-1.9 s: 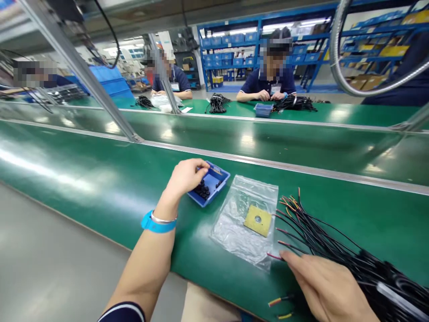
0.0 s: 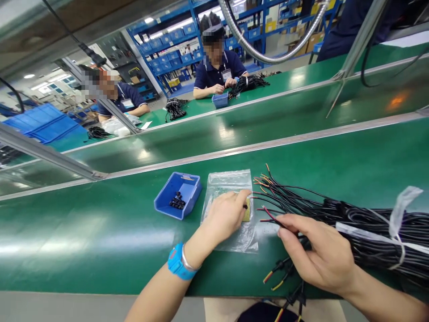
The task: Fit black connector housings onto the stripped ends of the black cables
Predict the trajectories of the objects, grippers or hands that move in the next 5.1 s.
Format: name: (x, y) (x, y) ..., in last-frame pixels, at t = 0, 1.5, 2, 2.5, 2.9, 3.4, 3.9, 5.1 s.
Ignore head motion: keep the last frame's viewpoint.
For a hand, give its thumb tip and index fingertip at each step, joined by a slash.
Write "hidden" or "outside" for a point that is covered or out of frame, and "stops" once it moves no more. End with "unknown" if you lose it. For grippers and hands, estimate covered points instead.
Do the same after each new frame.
black cable with stripped ends: (276, 222) (274, 217) (270, 223) (270, 226) (270, 229) (271, 228) (272, 234) (270, 224)
black connector housing: (245, 206) (251, 215) (259, 221) (263, 225) (266, 229) (266, 227) (268, 233) (265, 224)
left hand: (241, 208)/(249, 195) (250, 223)/(250, 212) (257, 231)/(259, 220) (268, 236)/(265, 227) (272, 239)/(271, 233) (271, 234)/(265, 230) (278, 242)/(275, 239) (263, 233)/(260, 207)
right hand: (286, 229)/(279, 222) (282, 223)/(273, 223) (277, 228)/(268, 227) (277, 230)/(272, 235) (277, 232)/(274, 243) (277, 230)/(273, 235) (280, 236)/(276, 247) (282, 226)/(274, 232)

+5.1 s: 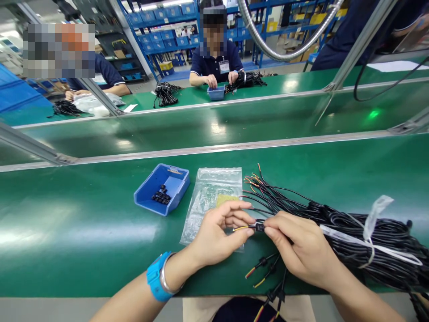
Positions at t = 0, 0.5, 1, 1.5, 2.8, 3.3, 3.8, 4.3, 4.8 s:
black cable with stripped ends: (264, 226) (263, 230) (274, 257) (270, 256) (263, 256) stops
black connector housing: (259, 226) (258, 228) (266, 261) (264, 258) (258, 256) stops
black cable with stripped ends: hidden hidden hidden hidden (251, 227) (246, 235) stops
left hand: (252, 234)/(251, 207) (250, 231)/(252, 208) (258, 274)/(271, 272) (257, 286)/(266, 279) (168, 194)/(176, 195) (171, 200)/(179, 199) (176, 194)/(185, 187) (175, 194)/(183, 192) (179, 183)/(182, 178)
right hand: (271, 227)/(263, 233) (267, 230)/(264, 239) (291, 221)/(284, 220) (276, 215)/(274, 217) (263, 234)/(252, 224) (251, 243)/(243, 234) (250, 244)/(242, 236) stops

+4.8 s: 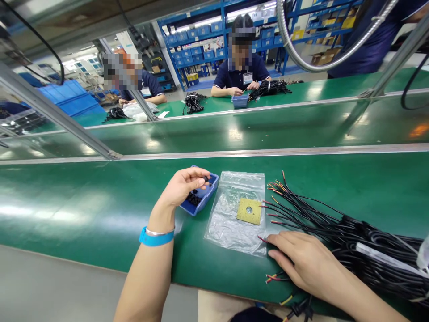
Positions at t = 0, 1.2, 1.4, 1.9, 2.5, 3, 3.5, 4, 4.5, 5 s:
black cable with stripped ends: (268, 242) (285, 224) (285, 224) (286, 224) (286, 224) (283, 227) (282, 227) (284, 226) (285, 225) (283, 232)
black connector housing: (205, 179) (264, 209) (267, 212) (267, 214) (267, 214) (266, 214) (267, 214) (267, 215) (269, 220) (275, 229)
left hand: (208, 182)/(210, 178) (266, 215)/(263, 203) (270, 217)/(265, 205) (272, 221)/(265, 209) (272, 220)/(264, 207) (270, 221)/(263, 209) (269, 220)/(268, 211) (268, 220)/(271, 212) (269, 226)/(273, 218) (286, 237)/(275, 227)
right hand: (275, 248)/(265, 242) (291, 229)/(284, 233) (291, 229)/(283, 232) (292, 228)/(285, 233) (292, 228)/(285, 233) (289, 230)/(279, 232) (289, 230)/(279, 232) (291, 229)/(280, 231) (291, 229)/(285, 233) (291, 236)/(284, 236)

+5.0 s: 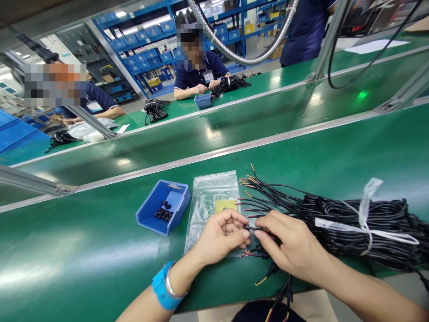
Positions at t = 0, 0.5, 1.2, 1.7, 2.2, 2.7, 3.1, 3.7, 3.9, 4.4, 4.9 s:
black cable with stripped ends: (254, 229) (258, 241) (257, 236) (262, 238) (261, 237) (262, 238) (263, 235) (264, 237) (265, 239) (273, 250) (267, 262)
black connector housing: (246, 228) (252, 241) (253, 236) (258, 238) (257, 238) (259, 239) (259, 236) (260, 236) (260, 238) (263, 253) (262, 262)
left hand: (255, 235)/(247, 225) (255, 245)/(257, 241) (258, 240)/(257, 238) (265, 246)/(258, 239) (264, 243)/(261, 238) (265, 243)/(263, 240) (260, 249)/(260, 223) (243, 241)/(246, 220) (240, 242)/(246, 222) (261, 273)/(270, 257) (266, 288)/(276, 268)
right hand: (262, 231)/(256, 233) (265, 240)/(268, 252) (263, 238)/(261, 246) (267, 236)/(263, 246) (266, 236)/(262, 246) (266, 237)/(261, 245) (267, 233)/(262, 241) (266, 238)/(265, 245) (267, 240)/(264, 246) (284, 233)/(289, 242) (270, 216)/(264, 211)

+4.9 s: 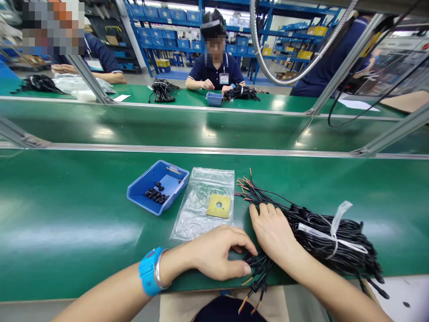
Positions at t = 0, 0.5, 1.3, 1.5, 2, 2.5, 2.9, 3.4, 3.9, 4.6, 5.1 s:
black cable with stripped ends: hidden (249, 214) (240, 228) (242, 224) (247, 219) (250, 215) (256, 211) (255, 216) (252, 215) (252, 220) (250, 224)
black connector housing: hidden hidden (187, 174) (222, 201) (224, 198) (227, 204) (230, 203) (235, 202) (237, 207) (244, 217) (246, 223)
left hand: (251, 274)/(261, 259) (168, 181)/(171, 178) (191, 179)/(192, 173) (225, 204)/(226, 197) (228, 201)/(225, 196) (223, 204)/(233, 202) (224, 204)/(232, 199) (238, 206)/(233, 198) (239, 211)/(236, 203) (249, 224)/(247, 213) (247, 225)/(251, 223)
right hand: (260, 216)/(254, 212) (263, 217)/(258, 211) (244, 230)/(236, 228) (248, 229)/(241, 226) (255, 226)/(249, 225) (257, 222)/(252, 219) (264, 217)/(257, 213) (261, 219)/(256, 220) (260, 218)/(253, 221) (258, 222)/(253, 222) (258, 224)/(253, 229)

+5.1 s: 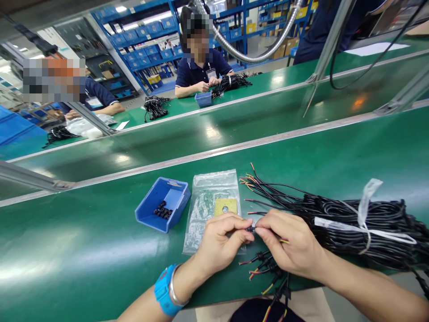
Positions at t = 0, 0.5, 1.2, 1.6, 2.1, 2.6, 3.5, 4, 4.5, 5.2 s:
left hand: (251, 231)/(255, 228) (254, 229)/(256, 226) (254, 235)/(259, 232) (256, 231)/(259, 231) (259, 235)/(261, 233) (264, 236)/(264, 229) (255, 236)/(255, 236) (242, 244)/(247, 236) (176, 203)/(183, 195) (178, 190)/(177, 184)
right hand: (263, 229)/(258, 235) (261, 228)/(256, 234) (262, 230)/(260, 241) (260, 227)/(257, 236) (261, 225)/(262, 236) (260, 225)/(269, 241) (261, 227)/(258, 237) (258, 235)/(257, 245) (255, 235)/(250, 234) (251, 233)/(248, 235)

